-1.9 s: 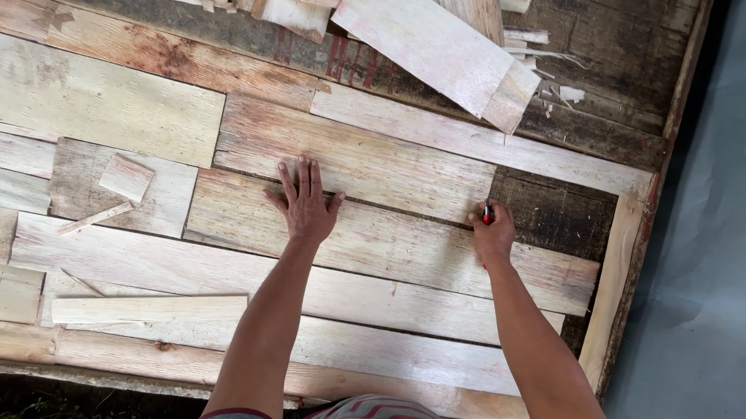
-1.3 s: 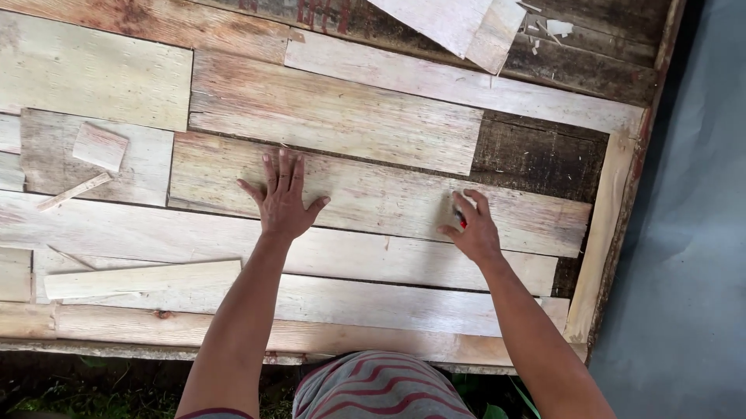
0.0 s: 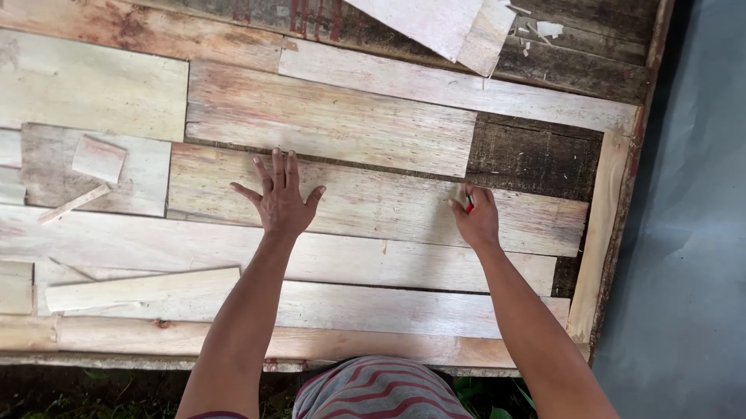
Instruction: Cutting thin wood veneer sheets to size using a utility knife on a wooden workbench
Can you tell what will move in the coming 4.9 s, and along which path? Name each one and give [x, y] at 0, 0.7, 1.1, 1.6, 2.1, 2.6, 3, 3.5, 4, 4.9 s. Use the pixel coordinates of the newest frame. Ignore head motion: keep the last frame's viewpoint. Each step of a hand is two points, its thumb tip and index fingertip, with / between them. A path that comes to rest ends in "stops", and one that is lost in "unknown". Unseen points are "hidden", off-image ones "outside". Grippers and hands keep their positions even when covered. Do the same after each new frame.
red utility knife: [469, 205] [463, 185] [466, 185] [465, 184] [463, 186] [479, 181] [455, 64] [506, 92] [456, 268] [565, 264]
whitish veneer sheet: [420, 16] [420, 16] [420, 16] [420, 16] [420, 16] [420, 16] outside outside [538, 157] [547, 205]
left hand: [320, 187]/[290, 151] [327, 177]/[298, 140] [325, 178]/[298, 140] [325, 178]/[298, 141] [325, 174]/[297, 140] [323, 154]/[295, 127] [399, 88]/[386, 66] [434, 104]/[423, 92] [442, 207]/[443, 201] [453, 180]/[443, 169]
right hand: [450, 203]/[465, 191] [444, 182]/[469, 163] [444, 182]/[468, 160] [444, 183]/[466, 160] [444, 180]/[465, 160] [466, 154]/[488, 144] [437, 67]/[447, 35] [527, 27]/[521, 35] [475, 226]/[476, 233] [581, 227]/[582, 225]

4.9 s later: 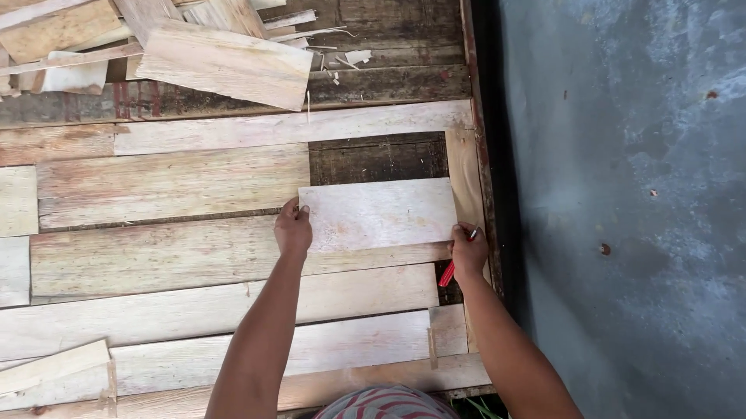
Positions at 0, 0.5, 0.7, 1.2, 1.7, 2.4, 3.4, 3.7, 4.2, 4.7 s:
red utility knife: [451, 268] [451, 267] [448, 267] [347, 226] [314, 150] [334, 248] [422, 238] [440, 240] [467, 201] [461, 227]
whitish veneer sheet: [378, 214] [379, 212] [372, 210] [232, 231] [219, 238] stops
pinkish-tan veneer sheet: [225, 65] [225, 65] [225, 65] [225, 65] [235, 66] [286, 126] [381, 172] [383, 172] [382, 172] [389, 172]
left hand: [306, 210]/[298, 201] [304, 210]/[302, 201] [298, 210]/[296, 200] [164, 249]/[158, 243] [214, 140]/[200, 129] [278, 175]/[282, 168] [358, 152]/[362, 133] [382, 208]/[380, 163] [376, 202]/[380, 171] [373, 152]/[382, 145]
right hand: [456, 226]/[459, 225] [457, 227]/[459, 226] [452, 225]/[455, 224] [329, 227]/[329, 223] [297, 102]/[307, 110] [318, 208]/[329, 206] [430, 195]/[433, 202] [436, 195]/[435, 201] [446, 203]/[462, 185] [460, 185]/[466, 178]

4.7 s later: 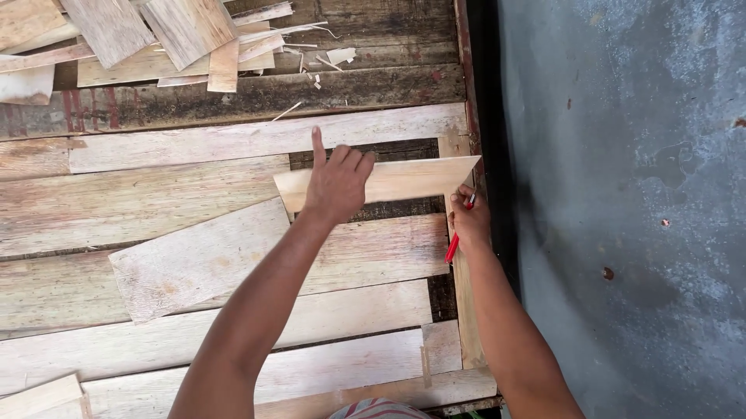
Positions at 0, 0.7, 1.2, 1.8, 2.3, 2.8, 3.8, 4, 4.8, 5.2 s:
pinkish-tan veneer sheet: [379, 182] [364, 173] [363, 178] [368, 180] stops
left hand: [360, 168]/[370, 158] [297, 190]/[287, 170] [287, 209]/[280, 189] [293, 209]/[286, 194] [303, 212]/[295, 194] [313, 226]/[288, 189] [304, 224]/[293, 192] [304, 223]/[293, 193] [302, 224]/[295, 196] [293, 227]/[295, 198]

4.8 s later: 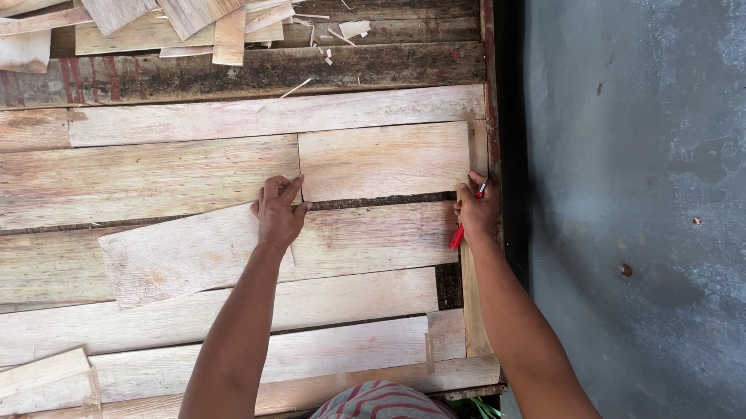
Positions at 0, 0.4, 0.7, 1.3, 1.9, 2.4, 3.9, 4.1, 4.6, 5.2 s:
red utility knife: [460, 232] [461, 232] [461, 231] [461, 232] [461, 230] [461, 231] [477, 171] [463, 147] [458, 143] [460, 159]
left hand: [309, 208]/[302, 178] [299, 210]/[302, 180] [305, 209]/[302, 180] [305, 207]/[301, 179] [306, 205]/[302, 180] [308, 206]/[301, 180] [449, 169]/[442, 134] stops
right hand: [462, 183]/[470, 172] [462, 185]/[470, 174] [462, 185]/[469, 175] [463, 184]/[471, 173] [463, 183]/[471, 172] [463, 183]/[470, 173] [462, 165]/[470, 159] [454, 159]/[464, 155] [449, 156]/[459, 154] [452, 173]/[461, 172]

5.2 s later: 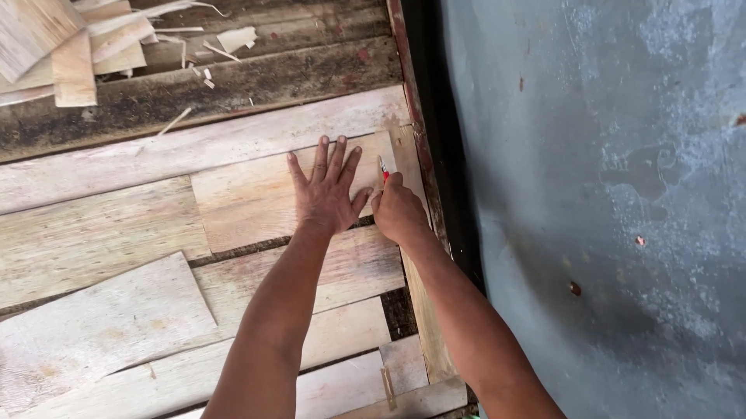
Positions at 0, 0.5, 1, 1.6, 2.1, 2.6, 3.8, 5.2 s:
red utility knife: [385, 176] [393, 208] [398, 229] [392, 175] [386, 157] [385, 154] [383, 156] [404, 223]
right hand: [377, 193]/[389, 189] [387, 227]/[394, 226] [391, 247]/[400, 246] [382, 188]/[396, 185] [378, 173]/[390, 168] [378, 171]/[390, 165] [376, 176]/[387, 174] [389, 238]/[401, 238]

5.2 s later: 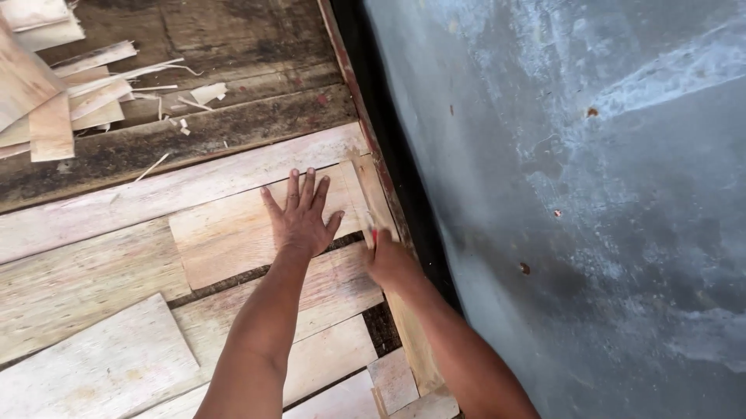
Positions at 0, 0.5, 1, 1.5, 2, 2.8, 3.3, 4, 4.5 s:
red utility knife: [374, 235] [350, 181] [350, 182] [351, 181] [350, 180] [352, 189] [364, 226] [369, 245] [371, 246]
right hand: [363, 249]/[374, 249] [350, 191]/[358, 189] [347, 191]/[357, 188] [346, 194]/[356, 189] [347, 191]/[355, 189] [350, 204]/[360, 200] [359, 242]/[367, 238] [364, 262]/[373, 257] [365, 263]/[376, 258]

